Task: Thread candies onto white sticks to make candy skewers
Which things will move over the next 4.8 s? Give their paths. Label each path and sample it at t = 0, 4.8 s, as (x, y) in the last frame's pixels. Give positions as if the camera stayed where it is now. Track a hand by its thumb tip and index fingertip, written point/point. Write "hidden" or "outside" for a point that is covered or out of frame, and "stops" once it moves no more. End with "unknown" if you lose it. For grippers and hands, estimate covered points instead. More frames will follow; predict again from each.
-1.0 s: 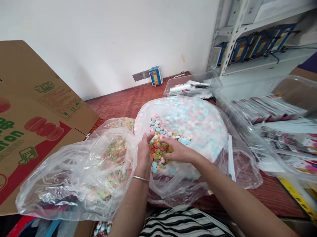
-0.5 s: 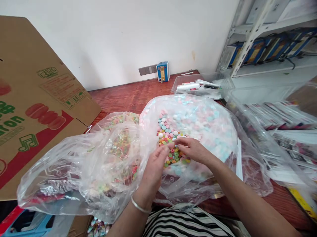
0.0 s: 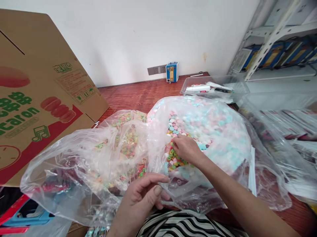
left hand: (160, 184)/(167, 179) (125, 148)/(124, 136)
right hand: (176, 143)/(175, 147) (129, 146)/(117, 137)

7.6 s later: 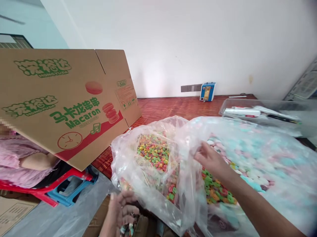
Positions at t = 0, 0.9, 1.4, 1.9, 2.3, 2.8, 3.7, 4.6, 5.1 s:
clear plastic bag of ring candies: (151, 165) (150, 154) (149, 153) (149, 155) (150, 154) (148, 154) (156, 154) (152, 154) (151, 155)
large plastic bag of pastel marshmallows: (250, 168) (241, 170) (241, 170) (241, 170) (241, 170) (245, 177) (247, 179) (237, 170) (237, 170)
left hand: (122, 190)/(135, 195) (132, 136)/(132, 136) (130, 140)/(131, 146) (166, 143)/(166, 140) (160, 140)/(161, 138) (159, 165)/(160, 159) (197, 206)/(194, 180) (139, 175)/(138, 178) (130, 182)/(125, 177)

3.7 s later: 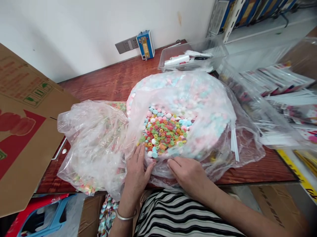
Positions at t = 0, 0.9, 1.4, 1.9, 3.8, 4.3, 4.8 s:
clear plastic bag of ring candies: (97, 145) (93, 147) (91, 148) (93, 150) (94, 146) (88, 124) (89, 128)
large plastic bag of pastel marshmallows: (181, 122) (175, 118) stops
left hand: (154, 162)/(146, 145) (88, 176)/(91, 177) (76, 191)/(67, 191) (92, 178)/(100, 179) (126, 159)/(128, 155) unknown
right hand: (173, 167)/(173, 170) (118, 185)/(118, 185) (126, 183)/(128, 185) (118, 207)/(117, 209) (132, 163)/(132, 159) (116, 153)/(109, 133) unknown

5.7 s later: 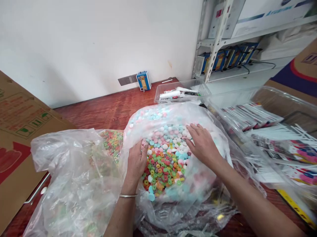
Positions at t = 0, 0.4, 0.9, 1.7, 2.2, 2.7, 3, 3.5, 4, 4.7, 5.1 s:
thin white stick: hidden hidden hidden (237, 177) (189, 187) (190, 189) (198, 180) (211, 171) (198, 169) (206, 168) (197, 163)
left hand: (146, 145)/(146, 141) (153, 127)/(151, 123) (171, 180)/(172, 164) (204, 199)/(206, 190) (188, 182)/(189, 175) (190, 186)/(191, 177) (175, 180)/(172, 168) (197, 207)/(200, 192) (186, 181)/(188, 175) (189, 180)/(192, 181) (180, 157)/(180, 159)
right hand: (186, 138)/(186, 129) (170, 130)/(167, 124) (189, 174)/(184, 164) (241, 187)/(234, 186) (203, 200)/(199, 200) (201, 202)/(198, 202) (199, 185)/(194, 183) (211, 174)/(210, 176) (200, 171)/(194, 168) (210, 177)/(203, 165) (205, 173)/(198, 164)

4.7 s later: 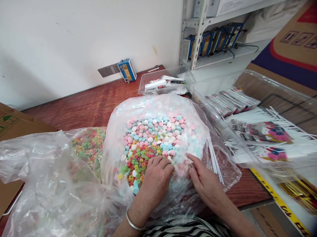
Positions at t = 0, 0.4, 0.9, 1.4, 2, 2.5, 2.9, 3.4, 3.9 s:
thin white stick: (187, 157) (179, 152) (180, 154) (175, 156) (181, 151) (178, 154) (166, 152) (164, 156) (165, 158)
pink and blue marshmallow candy: hidden hidden hidden (168, 156) (167, 150) (165, 151) (155, 145) (153, 145) (155, 147)
left hand: (171, 170)/(174, 171) (164, 148)/(164, 151) (163, 151)/(165, 152) (164, 158)/(169, 155) (166, 151)/(167, 147) (167, 153)/(165, 149) (154, 146)/(153, 142) (154, 146)/(152, 142) (158, 147)/(157, 145)
right hand: (190, 165)/(185, 154) (186, 161)/(181, 153) (186, 162)/(180, 155) (173, 160)/(173, 160) (170, 152)/(170, 153) (169, 154)/(168, 154) (176, 166)/(167, 150) (174, 171)/(165, 155) (172, 169)/(162, 154)

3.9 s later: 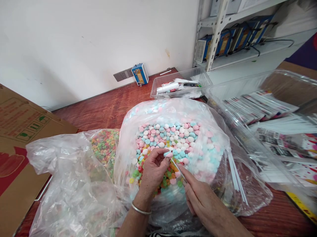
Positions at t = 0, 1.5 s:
thin white stick: (178, 168) (159, 171)
pink and blue marshmallow candy: (168, 155) (162, 175)
left hand: (171, 155)/(170, 152) (147, 163)/(146, 161)
right hand: (186, 181)/(175, 163) (168, 181)/(172, 192)

